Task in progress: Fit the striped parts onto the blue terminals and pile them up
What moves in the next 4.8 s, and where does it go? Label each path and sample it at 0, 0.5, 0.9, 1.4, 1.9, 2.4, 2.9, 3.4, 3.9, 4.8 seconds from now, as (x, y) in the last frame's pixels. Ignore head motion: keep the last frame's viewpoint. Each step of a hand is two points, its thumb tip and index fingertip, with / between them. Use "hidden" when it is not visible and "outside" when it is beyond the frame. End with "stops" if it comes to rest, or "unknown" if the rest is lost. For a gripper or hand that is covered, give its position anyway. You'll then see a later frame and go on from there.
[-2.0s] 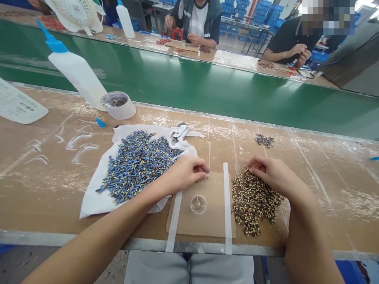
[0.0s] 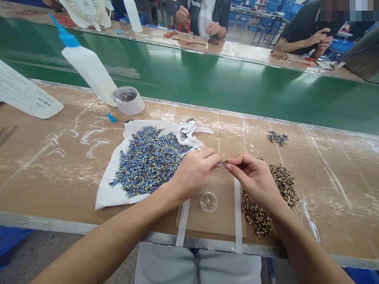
small blue terminal: (221, 164) (222, 167) (221, 169) (226, 164) (224, 164) (224, 169) (222, 167) (224, 163) (282, 141) (289, 138)
small brown striped part: (225, 163) (226, 164) (224, 168) (230, 161) (228, 163) (227, 167) (226, 165) (227, 161) (284, 139) (291, 137)
left hand: (219, 162)/(219, 166) (218, 164)/(218, 173) (215, 169)/(215, 177) (224, 166)/(225, 163) (222, 167)/(220, 176) (217, 174)/(221, 182) (215, 174)/(219, 182) (224, 166)/(222, 179) (187, 153)/(183, 150) (177, 145)/(178, 147)
right hand: (227, 166)/(227, 168) (226, 168)/(230, 172) (223, 171)/(227, 175) (231, 165)/(232, 166) (229, 167)/(228, 164) (226, 171)/(230, 176) (225, 169)/(229, 174) (230, 162)/(227, 168) (285, 136)/(284, 141) (296, 135)/(292, 137)

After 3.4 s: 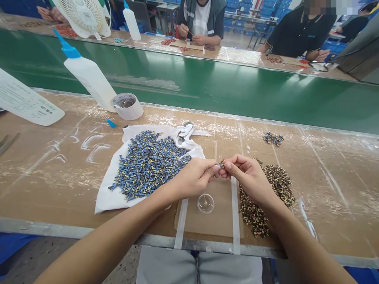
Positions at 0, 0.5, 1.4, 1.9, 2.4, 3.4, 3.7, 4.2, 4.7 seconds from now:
thin wooden toothpick: (205, 199) (205, 199) (205, 199) (205, 199) (205, 199) (206, 200) (206, 201) (217, 187) (219, 168)
small blue terminal: (220, 166) (277, 142) (284, 140) (283, 139) (271, 138) hidden hidden hidden hidden
small brown striped part: (223, 163) (280, 141) (286, 138) (285, 138) (273, 136) hidden hidden hidden hidden
small blue terminal: hidden hidden hidden (176, 149) (202, 160) (211, 168) (211, 171) (212, 174) (214, 173)
left hand: (220, 168)/(219, 181) (185, 156)/(181, 154) (175, 149)/(176, 151) (177, 149)/(170, 150) (204, 164)/(206, 162) (210, 169)/(212, 169) (210, 173)/(212, 173) (212, 175)/(214, 174) (213, 177)/(214, 177)
right hand: (225, 164)/(224, 170) (280, 138)/(280, 142) (290, 136)/(287, 139) (289, 137)/(287, 138) (277, 138)/(273, 140) (203, 198)/(205, 200) (208, 204)/(210, 208) (219, 177)/(219, 180) (226, 165)/(227, 163)

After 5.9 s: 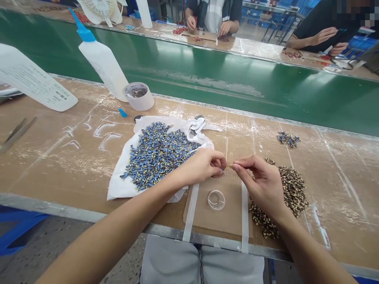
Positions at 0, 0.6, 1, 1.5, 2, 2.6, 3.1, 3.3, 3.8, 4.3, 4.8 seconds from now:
thin wooden toothpick: (230, 166) (215, 195) stops
small blue terminal: (224, 171) (223, 170) (223, 166) (223, 165) (223, 163) (229, 161) (229, 163) (228, 163) (229, 168) (226, 169) (231, 167)
small brown striped part: hidden hidden hidden hidden (254, 157) (238, 159) (233, 162) (233, 162) (233, 167) (229, 169) (234, 166)
left hand: (221, 173)/(223, 174) (221, 172)/(225, 174) (222, 167)/(223, 169) (222, 167)/(223, 168) (222, 165)/(224, 166) (229, 163)/(230, 166) (227, 163)/(226, 169) (226, 162)/(224, 167) (223, 165)/(225, 171) (218, 167)/(220, 174) (226, 167)/(225, 173)
right hand: (233, 168)/(234, 169) (230, 195)/(224, 193) (268, 158)/(266, 158) (260, 159)/(253, 159) (256, 160)/(254, 160) (238, 162)/(239, 162) (234, 166)/(234, 166) (234, 167)/(234, 167) (235, 169)/(237, 174) (232, 172)/(234, 176) (235, 170)/(237, 173)

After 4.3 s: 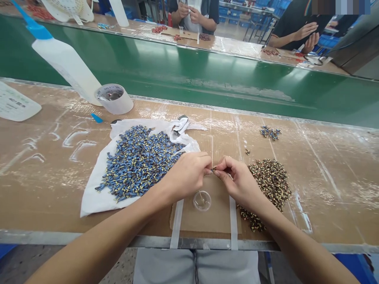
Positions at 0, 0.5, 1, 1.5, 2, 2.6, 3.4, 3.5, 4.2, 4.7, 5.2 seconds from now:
small blue terminal: (211, 170) (215, 167) (216, 164) (216, 164) (214, 169) (215, 162) (211, 166) (211, 166) (250, 136) hidden hidden
small brown striped part: (214, 169) (218, 165) (220, 162) (219, 163) (216, 167) (219, 160) (214, 164) (213, 165) (254, 136) hidden hidden
left hand: (203, 169)/(206, 175) (210, 167)/(210, 174) (214, 165)/(211, 174) (208, 167)/(207, 177) (203, 172)/(205, 177) (210, 166)/(208, 174) (202, 172)/(206, 175) (202, 172)/(205, 175) (186, 149)/(182, 154) (166, 156)/(163, 158) (165, 147)/(162, 150)
right hand: (217, 171)/(219, 176) (220, 169)/(221, 172) (222, 166)/(222, 167) (220, 166)/(220, 171) (216, 169)/(220, 176) (219, 162)/(219, 166) (214, 166)/(216, 174) (214, 167)/(216, 174) (255, 137)/(253, 141) (267, 134)/(263, 135) (248, 147)/(245, 148)

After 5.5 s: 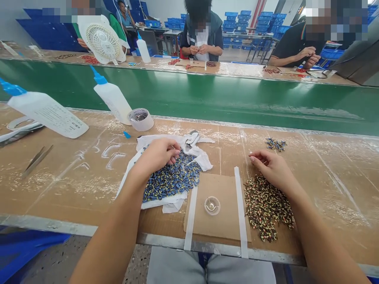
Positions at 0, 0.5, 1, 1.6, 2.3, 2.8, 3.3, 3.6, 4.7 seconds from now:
thin wooden toothpick: (211, 204) (211, 204) (211, 204) (211, 204) (211, 204) (210, 202) (210, 199) (209, 198) (232, 169)
small blue terminal: hidden hidden hidden (206, 164) (209, 161) (212, 164) (213, 163) (214, 164) (222, 175)
left hand: (179, 152)/(181, 155) (192, 153)/(197, 154) (208, 163)/(208, 162) (209, 169)/(209, 167) (210, 161)/(212, 164) (209, 164)/(219, 163) (210, 163)/(214, 164) (213, 164)/(216, 165) (223, 179)/(224, 179)
right hand: (251, 158)/(249, 159) (249, 159)/(248, 161) (250, 159)/(247, 161) (241, 163)/(237, 166) (215, 192)/(216, 196) (209, 200)/(209, 199) (208, 198)/(208, 201) (211, 197)/(211, 201) (239, 164)/(240, 166)

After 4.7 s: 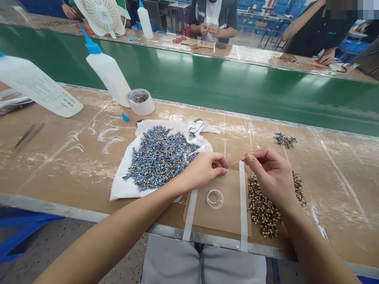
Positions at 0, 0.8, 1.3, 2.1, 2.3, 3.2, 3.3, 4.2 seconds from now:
thin wooden toothpick: (237, 163) (234, 165) (232, 165) (217, 189) (214, 195) stops
small blue terminal: (227, 168) (227, 169) (226, 169) (224, 166) (225, 165) (222, 158) (221, 158) (227, 159)
small brown striped part: (262, 156) (262, 156) (262, 156) (262, 156) (262, 156) (263, 154) (262, 153) (231, 157)
left hand: (227, 172)/(228, 172) (227, 173)/(228, 173) (227, 172)/(228, 173) (224, 168)/(225, 169) (225, 167)/(225, 168) (223, 161)/(223, 162) (221, 160)/(222, 161) (225, 160)/(226, 163)
right hand: (247, 158)/(248, 160) (240, 163)/(241, 165) (241, 165)/(241, 167) (223, 194)/(217, 187) (250, 159)/(243, 157) (265, 155)/(265, 157) (264, 155)/(265, 156) (232, 160)/(231, 159)

